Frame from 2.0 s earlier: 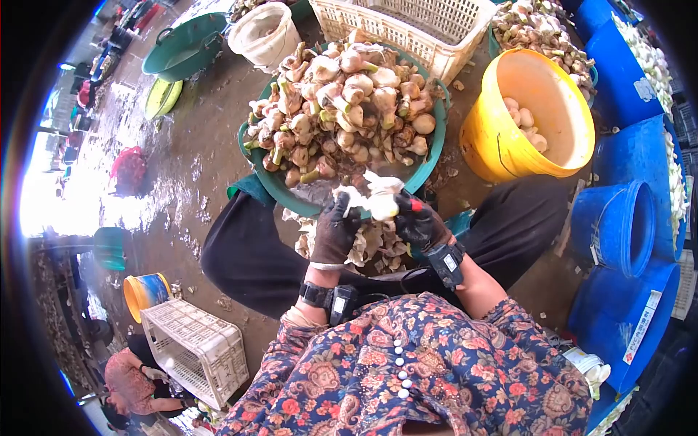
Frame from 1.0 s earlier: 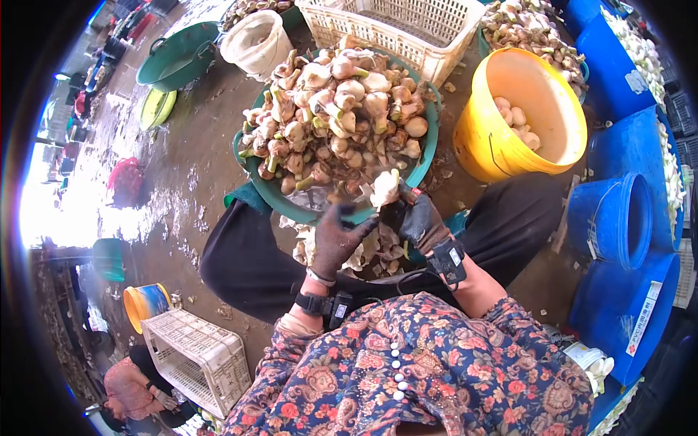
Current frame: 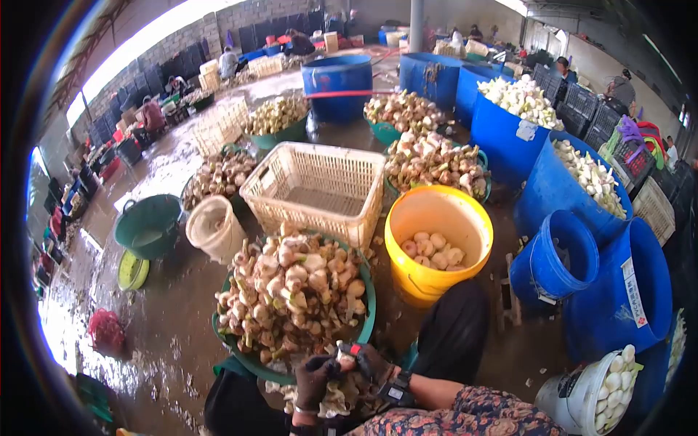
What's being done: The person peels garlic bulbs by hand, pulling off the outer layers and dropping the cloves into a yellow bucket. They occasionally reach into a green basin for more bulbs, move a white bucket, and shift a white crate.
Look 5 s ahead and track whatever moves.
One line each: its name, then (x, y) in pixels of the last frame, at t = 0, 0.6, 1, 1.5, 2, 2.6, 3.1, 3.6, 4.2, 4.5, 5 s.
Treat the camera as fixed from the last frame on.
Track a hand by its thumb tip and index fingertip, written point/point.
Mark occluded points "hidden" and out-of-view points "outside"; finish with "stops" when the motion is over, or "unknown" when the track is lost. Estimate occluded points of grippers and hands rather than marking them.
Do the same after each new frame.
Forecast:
small knife with red band: (352, 349) (351, 340) (353, 340) (352, 346) (351, 346) (345, 326) (329, 350) (347, 341) (345, 366) (354, 333) (387, 302)
garlic bulb: hidden hidden hidden hidden hidden hidden (323, 356) (331, 352) (332, 357) (342, 350) (371, 299)
left hand: (333, 361)/(334, 360) (336, 362)/(326, 352) (360, 389)/(354, 384) (340, 365)/(335, 351) (298, 349)/(302, 356) (283, 335)/(290, 340) (330, 363)/(313, 348) (336, 362)/(326, 347) (312, 360)/(310, 351) (304, 368)/(305, 363) (324, 394)/(313, 382)
right hand: (345, 349)/(338, 354) (346, 342)/(340, 342) (348, 337)/(342, 342) (348, 346)/(346, 349) (343, 344)/(345, 351) (337, 314)/(330, 333) (323, 347)/(333, 347) (333, 341)/(329, 354) (333, 365)/(320, 347) (343, 333)/(341, 335) (380, 292)/(361, 296)

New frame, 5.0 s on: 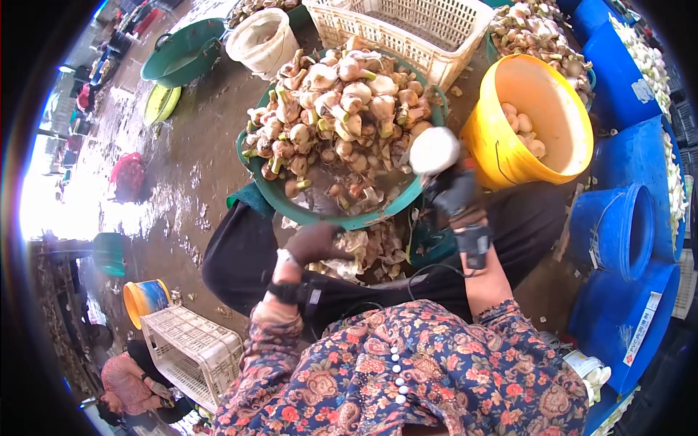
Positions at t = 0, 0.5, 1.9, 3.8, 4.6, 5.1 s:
small knife with red band: (467, 165) (393, 198) (401, 203) (405, 181) (373, 208) (391, 204)
garlic bulb: (434, 152) (538, 130) stops
garlic bulb: hidden hidden hidden (282, 104) (361, 190) (365, 202)
left hand: (348, 254)/(339, 234) (352, 173)/(352, 177) (385, 216)/(378, 194) (275, 104)/(294, 101) (356, 196)/(360, 180) (380, 216)/(368, 201)
right hand: (463, 149)/(437, 143) (381, 188)/(380, 188) (392, 191)/(378, 206) (397, 169)/(385, 181) (367, 198)/(375, 191) (383, 193)/(384, 200)

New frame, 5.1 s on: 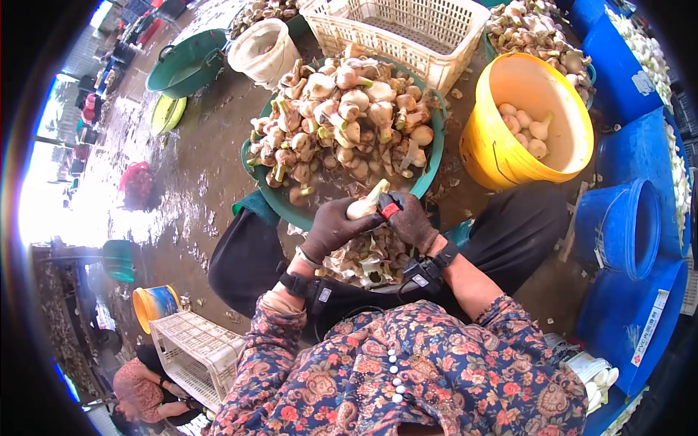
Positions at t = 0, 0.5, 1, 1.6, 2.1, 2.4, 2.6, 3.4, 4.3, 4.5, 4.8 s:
small knife with red band: (389, 208) (403, 201) (390, 206) (399, 202) (387, 216) (411, 197) (415, 197) (408, 208) (408, 189) (397, 198) (393, 208)
garlic bulb: (363, 207) (383, 208) (376, 219) (366, 207) (360, 205) (377, 191) (386, 179) (376, 196) (548, 137) stops
left hand: (377, 220)/(367, 207) (389, 221)/(366, 189) (374, 219)/(378, 212) (359, 225)/(357, 207) (347, 226)/(344, 210) (327, 224)/(317, 209) (323, 237)/(318, 227) (346, 190)/(344, 191) (382, 197)/(381, 194) (391, 210)/(380, 190) (382, 215)/(370, 194)
right hand: (380, 198)/(382, 205) (392, 192)/(380, 205) (382, 203)/(383, 202) (389, 203)/(387, 197) (378, 212)/(372, 193) (405, 187)/(394, 194) (409, 186)/(399, 195) (399, 202)/(386, 210) (400, 176)/(400, 195) (390, 190)/(397, 197) (383, 202)/(389, 204)

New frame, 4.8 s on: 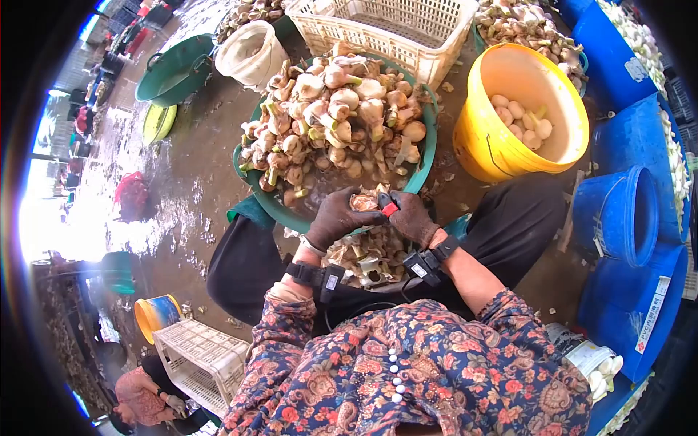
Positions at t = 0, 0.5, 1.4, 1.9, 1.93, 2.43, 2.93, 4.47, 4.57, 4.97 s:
small knife with red band: (388, 207) (405, 195) (394, 207) (381, 226) (380, 229) (387, 208) (407, 186) (401, 190) (400, 189) (391, 197)
garlic bulb: (365, 202) (380, 199) (363, 211) (357, 210) (357, 214) (365, 219) (383, 197) (377, 195) (376, 197) (368, 204)
left hand: (378, 215)/(364, 194) (376, 210)/(367, 189) (349, 200)/(352, 205) (339, 210)/(337, 199) (338, 208)/(339, 200) (333, 209)/(334, 201) (354, 220)/(344, 200) (357, 237)/(337, 245) (349, 206)/(353, 219) (366, 214)/(364, 233)
right hand: (378, 201)/(384, 203) (383, 203)/(369, 199) (378, 209)/(371, 217) (369, 224)/(372, 192) (368, 227)/(369, 196) (370, 212)/(376, 211) (395, 182)/(383, 188) (386, 189)/(366, 189) (392, 190)/(374, 193) (381, 190)/(362, 191)

